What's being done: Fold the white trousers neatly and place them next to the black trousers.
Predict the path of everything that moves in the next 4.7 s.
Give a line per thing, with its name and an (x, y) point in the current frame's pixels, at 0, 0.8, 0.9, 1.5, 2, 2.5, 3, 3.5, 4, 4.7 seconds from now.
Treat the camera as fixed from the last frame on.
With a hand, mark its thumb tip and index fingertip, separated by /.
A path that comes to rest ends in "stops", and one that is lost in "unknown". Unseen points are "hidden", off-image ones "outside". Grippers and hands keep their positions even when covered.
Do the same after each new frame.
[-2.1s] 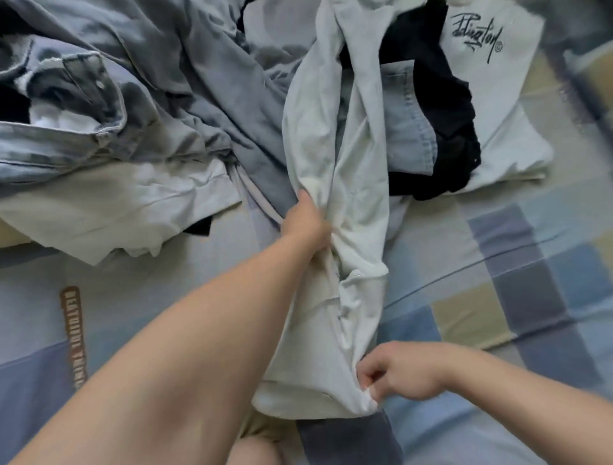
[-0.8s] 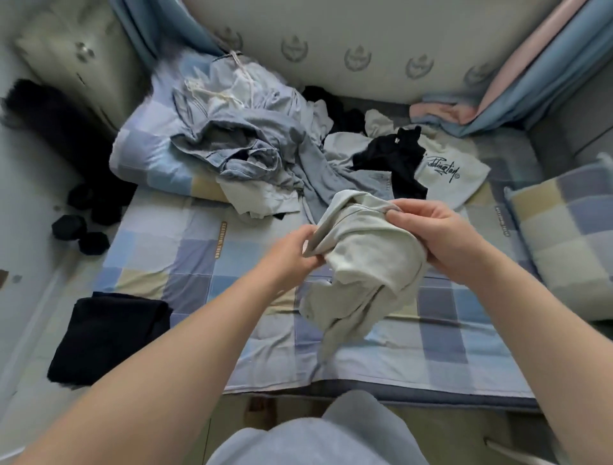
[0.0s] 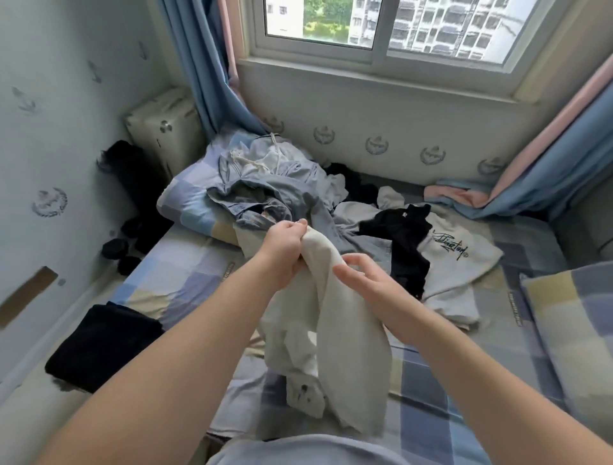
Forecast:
white trousers: (330, 321) (369, 320) (371, 312) (414, 207) (427, 151) (374, 228) (355, 284) (366, 298) (328, 306) (340, 307)
left hand: (307, 223)/(311, 233) (341, 256)/(320, 257) (397, 268)/(384, 268) (466, 62)/(478, 41) outside/(392, 46) (375, 87)/(386, 110) (383, 214)/(375, 222) (353, 222)/(348, 243) (340, 205)/(350, 215) (322, 234)/(322, 232)
right hand: (326, 264)/(329, 265) (446, 261)/(436, 278) (430, 260)/(418, 264) (411, 165)/(390, 155) outside (400, 125)/(407, 119) (401, 181)/(387, 193) (432, 218)/(440, 207) (359, 284)/(359, 299) (373, 284)/(390, 306)

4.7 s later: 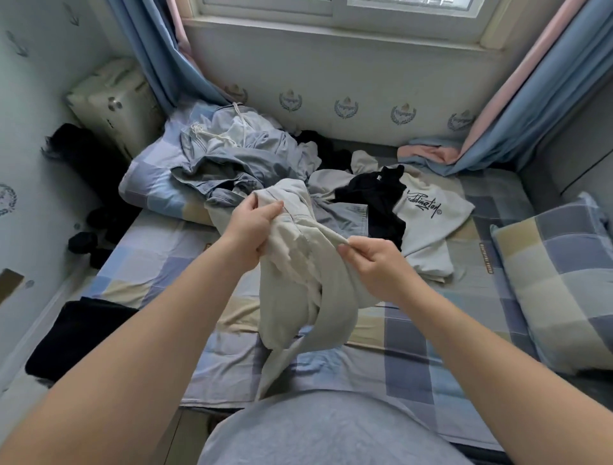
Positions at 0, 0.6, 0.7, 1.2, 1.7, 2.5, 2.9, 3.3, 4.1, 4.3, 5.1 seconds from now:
white trousers: (306, 273) (372, 277) (372, 282) (326, 296) (321, 301) (304, 303) (305, 296) (321, 303) (325, 292) (343, 298) (289, 307)
left hand: (282, 202)/(283, 200) (359, 278)/(344, 265) (332, 261)/(330, 266) (328, 197)/(330, 208) (277, 204)/(269, 218) (312, 209)/(318, 221) (295, 214)/(294, 229) (304, 242)/(306, 251) (324, 251)/(316, 238) (315, 294)/(310, 296) (316, 229)/(317, 237)
right hand: (338, 247)/(355, 267) (390, 197)/(373, 209) (406, 190)/(389, 209) (381, 236)/(396, 224) (353, 233)/(343, 243) (308, 294)/(323, 260) (330, 255)/(327, 267) (360, 241)/(356, 238) (351, 218)/(349, 245) (384, 210)/(369, 227) (309, 251)/(315, 235)

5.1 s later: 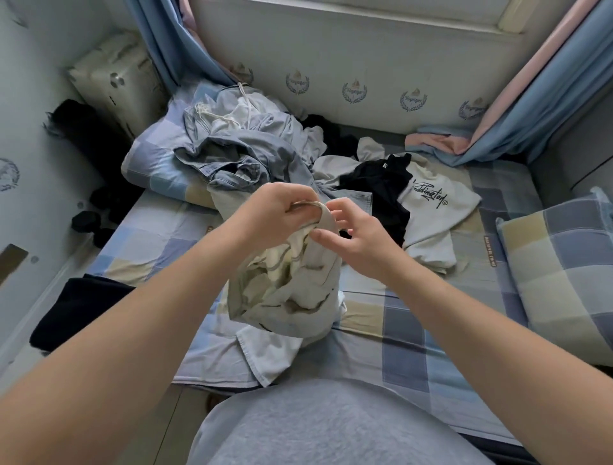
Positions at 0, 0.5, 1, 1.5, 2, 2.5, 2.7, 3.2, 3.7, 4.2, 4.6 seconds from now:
white trousers: (287, 288) (305, 297) (317, 278) (324, 296) (316, 312) (320, 289) (315, 280) (310, 174) outside outside outside
left hand: (318, 210)/(319, 217) (311, 247)/(302, 239) (269, 227)/(276, 216) (214, 260)/(220, 258) (211, 284)/(226, 278) (224, 251)/(226, 236) (207, 244)/(214, 235) outside/(136, 7) unknown
right hand: (310, 231)/(316, 216) (341, 212)/(334, 219) (378, 211)/(382, 206) (451, 245)/(439, 239) (453, 276)/(428, 270) (434, 262)/(430, 241) (448, 241)/(440, 231) (509, 9)/(512, 31) unknown

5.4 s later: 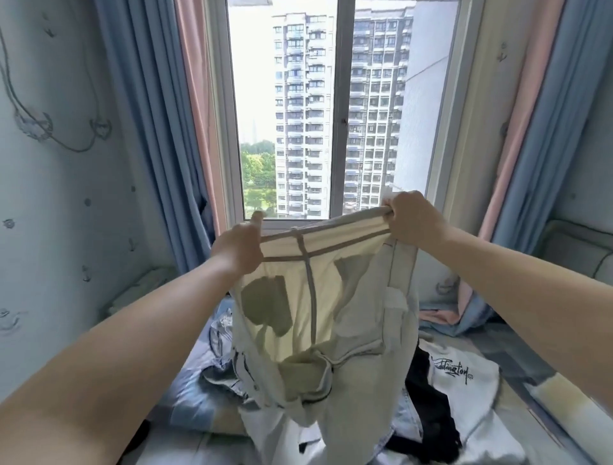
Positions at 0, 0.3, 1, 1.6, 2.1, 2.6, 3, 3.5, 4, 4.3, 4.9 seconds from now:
white trousers: (330, 345) (328, 362) (334, 372) (336, 360) (330, 296) (327, 216) (338, 202) (335, 214) (354, 228) outside hidden
left hand: (242, 244)/(264, 219) (220, 272)/(229, 279) (206, 300)/(210, 316) (226, 262)/(219, 263) (201, 178)/(205, 184) (247, 72)/(258, 69) (336, 73)/(339, 57) (308, 75)/(309, 64) outside unknown
right hand: (394, 209)/(391, 219) (440, 237)/(430, 243) (446, 263)/(435, 264) (436, 254)/(442, 253) (429, 146)/(434, 161) (379, 34)/(380, 30) (336, 5)/(327, 28) (380, 79)/(392, 116) outside unknown

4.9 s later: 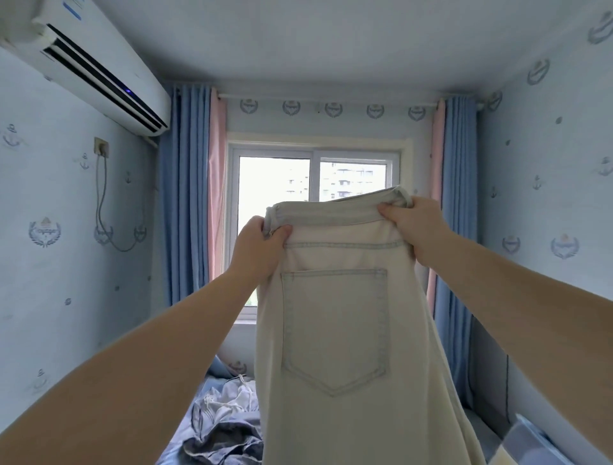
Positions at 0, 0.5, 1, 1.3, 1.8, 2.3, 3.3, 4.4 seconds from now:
white trousers: (345, 340) (309, 379) (279, 443) outside outside outside outside outside
left hand: (286, 223)/(273, 236) (274, 302)/(266, 308) (261, 394)/(259, 394) (270, 436)/(261, 421) outside outside outside outside
right hand: (378, 207)/(381, 210) (330, 292)/(335, 294) (300, 382)/(306, 384) (286, 432)/(296, 414) outside outside outside outside

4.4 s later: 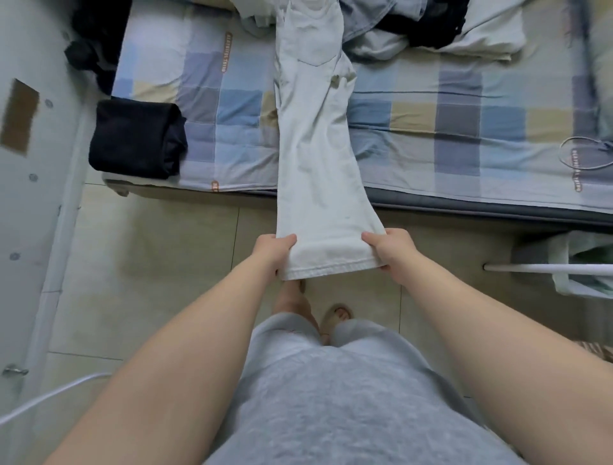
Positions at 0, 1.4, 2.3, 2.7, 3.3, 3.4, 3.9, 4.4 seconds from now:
white trousers: (316, 139) (298, 72) (311, 120) (308, 120) (305, 90) (306, 90) (306, 119) (308, 121)
left hand: (299, 237)/(293, 243) (272, 20)/(273, 19) (295, 160)/(280, 163) (297, 163)/(287, 175) (284, 102)/(287, 102) (283, 81)/(287, 81) (301, 123)/(297, 109) (290, 110)/(267, 104)
right hand: (361, 236)/(363, 238) (339, 17)/(338, 20) (326, 153)/(341, 157) (323, 164)/(332, 174) (336, 92)/(337, 99) (335, 76)/(333, 82) (316, 121)/(322, 107) (327, 116)/(343, 115)

